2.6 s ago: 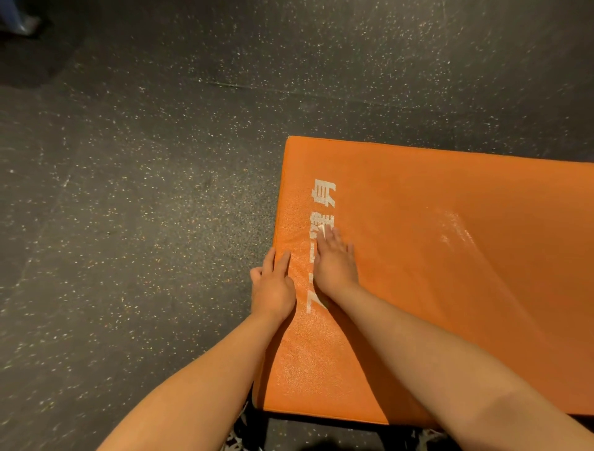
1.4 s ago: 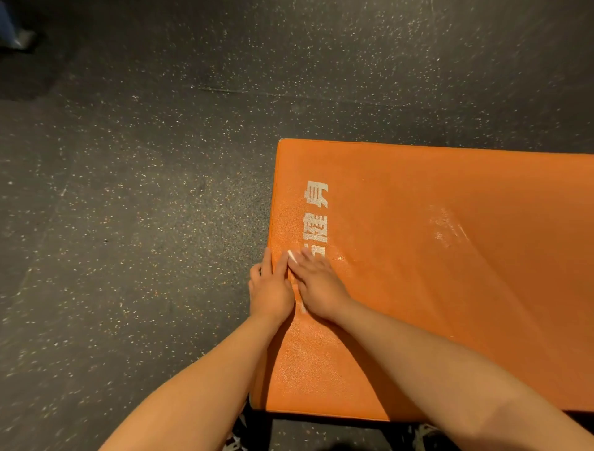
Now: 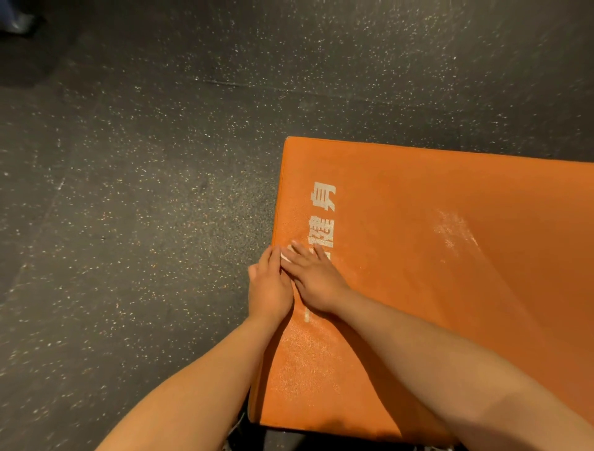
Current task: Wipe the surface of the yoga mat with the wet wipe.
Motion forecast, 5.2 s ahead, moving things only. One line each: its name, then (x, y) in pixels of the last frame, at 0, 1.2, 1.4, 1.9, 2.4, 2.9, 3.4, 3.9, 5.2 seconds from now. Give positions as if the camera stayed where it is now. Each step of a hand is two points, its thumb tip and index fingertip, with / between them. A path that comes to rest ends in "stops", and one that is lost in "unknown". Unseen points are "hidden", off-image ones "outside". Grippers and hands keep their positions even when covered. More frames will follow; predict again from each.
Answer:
white wet wipe: (285, 256) (317, 250) (303, 314) (311, 343) (338, 345) (337, 345) (337, 328) (336, 324) (377, 322)
left hand: (278, 271)/(275, 243) (289, 287)/(284, 264) (297, 323)/(294, 297) (306, 378)/(296, 348) (300, 399)/(300, 355) (331, 356)/(331, 334) (323, 325)/(324, 317) (320, 323)/(323, 311) (368, 308)/(358, 293)
right hand: (293, 271)/(277, 251) (328, 276)/(318, 245) (307, 337)/(295, 311) (322, 364)/(309, 333) (345, 377)/(333, 337) (342, 357)/(333, 323) (352, 332)/(347, 302) (359, 324)/(347, 316) (387, 301)/(391, 318)

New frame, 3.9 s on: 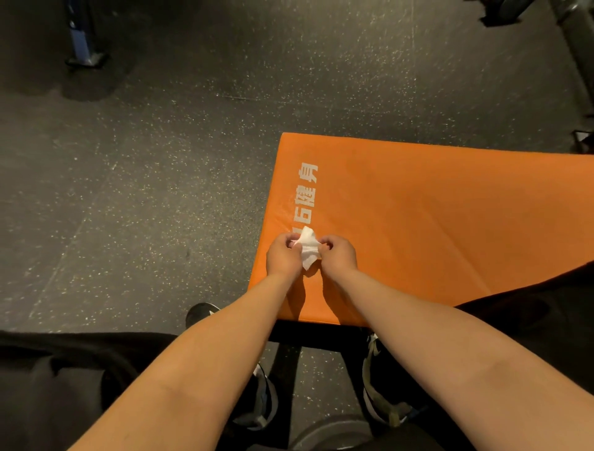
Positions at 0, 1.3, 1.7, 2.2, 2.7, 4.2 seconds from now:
white wet wipe: (308, 247) (336, 242) (326, 236) (327, 238) (319, 231) (300, 184)
left hand: (296, 244)/(299, 237) (328, 228)/(324, 223) (323, 240)/(311, 215) (326, 246)/(329, 228) (314, 229)/(316, 230) (285, 204)/(275, 186)
right hand: (325, 248)/(317, 244) (344, 229)/(346, 238) (339, 229)/(338, 239) (335, 238)/(332, 230) (325, 227)/(326, 233) (306, 197)/(301, 176)

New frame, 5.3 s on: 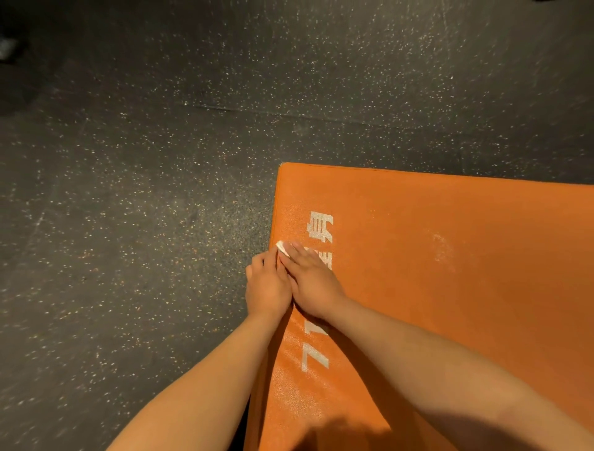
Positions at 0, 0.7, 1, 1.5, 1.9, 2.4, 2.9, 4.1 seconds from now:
white wet wipe: (283, 248) (316, 206) (314, 200) (305, 199) (297, 186) (281, 177) (318, 170) (330, 375)
left hand: (278, 263)/(275, 244) (279, 241)/(274, 221) (280, 239)/(275, 221) (280, 229)/(278, 212) (279, 213)/(276, 194) (282, 206)/(285, 190) (288, 210)/(279, 185) (329, 403)/(316, 371)
right hand: (287, 269)/(280, 247) (315, 232)/(315, 203) (318, 226)/(312, 198) (303, 219)/(301, 196) (300, 204)/(294, 183) (290, 190)/(277, 175) (324, 187)/(319, 161) (343, 391)/(330, 357)

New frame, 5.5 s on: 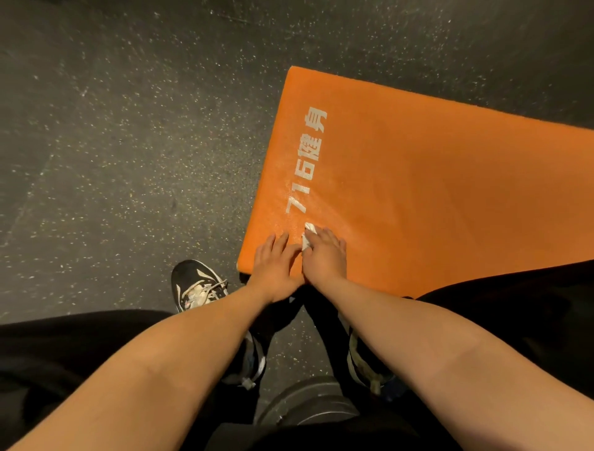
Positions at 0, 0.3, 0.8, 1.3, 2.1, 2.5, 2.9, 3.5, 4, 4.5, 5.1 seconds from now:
white wet wipe: (308, 235) (308, 238) (308, 222) (275, 203) (287, 197) (262, 192) (257, 202) (271, 212) (303, 215) (300, 214) (312, 207)
orange yoga mat: (425, 195) (425, 195) (427, 179) (399, 173) (406, 178) stops
left hand: (305, 272)/(299, 244) (302, 276)/(301, 254) (295, 237)/(297, 236) (269, 223)/(271, 212) (291, 212)/(291, 197) (270, 208)/(263, 190) (265, 219)/(258, 200) (281, 229)/(275, 209) (305, 232)/(304, 212) (301, 233)/(304, 212) (307, 220)/(314, 203)
right hand: (311, 245)/(308, 228) (312, 247)/(308, 230) (311, 231)/(308, 214) (287, 207)/(286, 192) (311, 213)/(316, 198) (308, 225)/(306, 202) (303, 225)/(307, 208) (311, 234)/(314, 215) (318, 229)/(315, 219) (320, 229)/(315, 218) (323, 220)/(327, 203)

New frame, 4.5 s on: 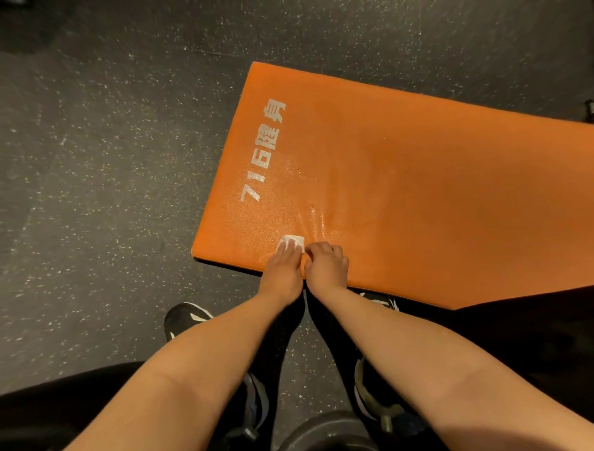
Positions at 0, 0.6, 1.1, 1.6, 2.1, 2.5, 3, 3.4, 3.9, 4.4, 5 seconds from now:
white wet wipe: (291, 244) (303, 236) (305, 247) (304, 259) (304, 256) (313, 236) (314, 214) (301, 203) (293, 230) (299, 258) (320, 257)
left hand: (294, 264)/(295, 241) (299, 250)/(304, 231) (299, 268)/(307, 246) (303, 286)/(308, 258) (305, 280)/(306, 253) (314, 257)/(315, 236) (316, 229)/(319, 212) (307, 221)/(306, 202) (300, 249)/(296, 228) (295, 278)/(300, 259) (315, 253)/(314, 258)
right hand: (313, 258)/(306, 246) (315, 248)/(318, 229) (317, 250)/(318, 235) (317, 263)/(314, 249) (327, 269)/(323, 247) (327, 241)/(329, 222) (325, 225)/(327, 210) (328, 232)/(327, 215) (323, 255)/(322, 232) (317, 265)/(316, 245) (324, 257)/(324, 259)

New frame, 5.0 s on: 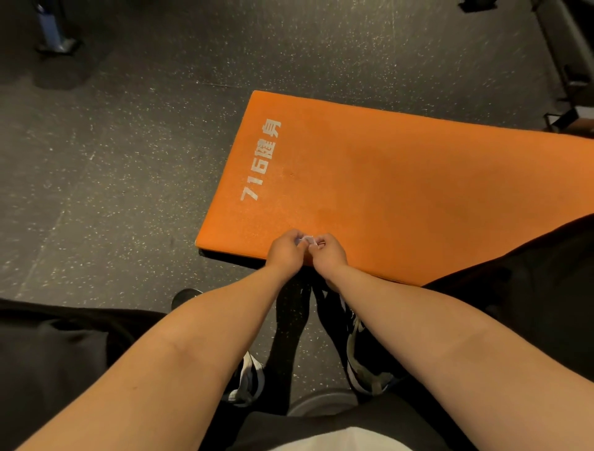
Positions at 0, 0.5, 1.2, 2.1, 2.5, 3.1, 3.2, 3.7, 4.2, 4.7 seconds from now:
white wet wipe: (309, 242) (306, 241) (305, 240) (300, 219) (299, 202) (297, 177) (282, 185) (278, 196) (307, 191) (295, 192)
left hand: (304, 238)/(305, 243) (295, 221)/(298, 227) (300, 226)/(300, 231) (293, 221)/(291, 211) (287, 203)/(286, 198) (276, 197)/(266, 183) (273, 199)/(264, 183) (271, 203)/(267, 185) (281, 206)/(277, 189) (282, 206)/(282, 191)
right hand: (312, 242)/(313, 244) (313, 235)/(315, 226) (318, 222)/(313, 229) (308, 224)/(310, 214) (311, 202)/(311, 192) (302, 186)/(297, 168) (284, 195)/(278, 178) (291, 207)/(278, 186) (315, 208)/(314, 184) (295, 206)/(298, 185)

